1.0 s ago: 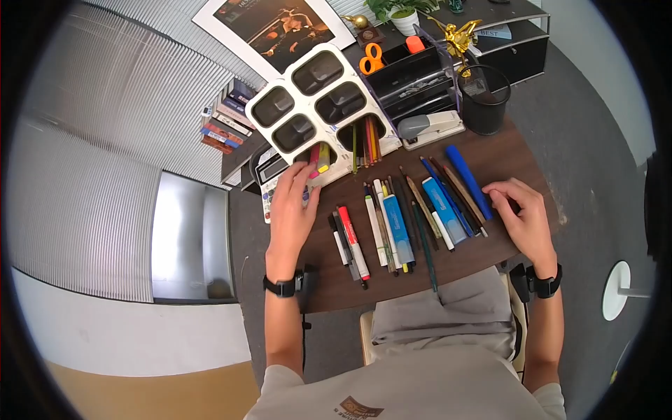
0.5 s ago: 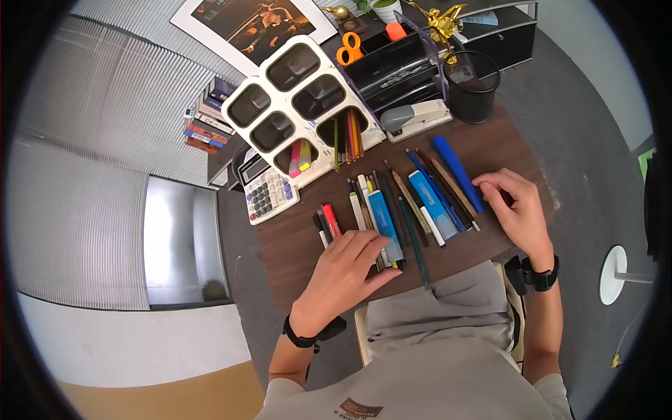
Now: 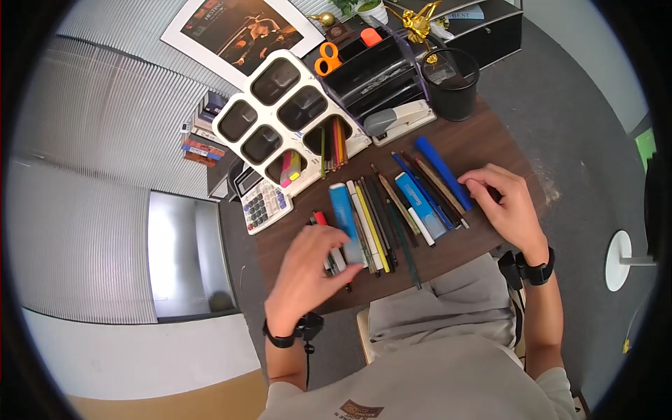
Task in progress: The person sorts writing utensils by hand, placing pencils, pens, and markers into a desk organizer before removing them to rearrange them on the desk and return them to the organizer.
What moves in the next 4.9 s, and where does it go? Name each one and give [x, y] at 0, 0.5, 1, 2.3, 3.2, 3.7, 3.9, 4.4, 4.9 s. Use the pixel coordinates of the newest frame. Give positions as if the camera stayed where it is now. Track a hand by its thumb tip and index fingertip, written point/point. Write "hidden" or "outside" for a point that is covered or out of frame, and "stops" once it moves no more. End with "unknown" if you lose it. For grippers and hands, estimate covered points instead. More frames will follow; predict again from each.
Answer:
light blue highlighter with translucent cap: [346, 224] [278, 182] [279, 169] stops
light blue highlighter with translucent cap: [420, 206] [420, 206] [420, 206] [420, 206] [420, 206] [420, 206] [420, 206] [417, 224] [297, 222]
left hand: [355, 265]/[344, 241] [281, 208]/[271, 191] [275, 188]/[271, 172] [276, 187]/[272, 175] [279, 185]/[274, 172] [422, 248]/[414, 219] [438, 247]/[436, 219] [421, 271]/[433, 240] [294, 254]/[293, 225]

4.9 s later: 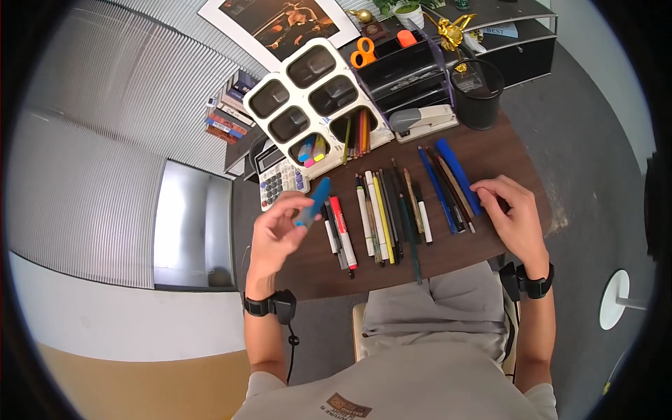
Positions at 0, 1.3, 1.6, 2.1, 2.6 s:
light blue highlighter with translucent cap: [313, 202] [315, 151] [311, 152] [313, 147] [313, 147]
left hand: [306, 231]/[310, 203] [313, 158]/[316, 142] [308, 158]/[307, 146] [294, 159]/[290, 153] [290, 168]/[302, 191]
right hand: [482, 191]/[477, 187] [480, 192]/[475, 188] [478, 191]/[473, 188] [478, 190]/[473, 188] [471, 200]/[471, 181]

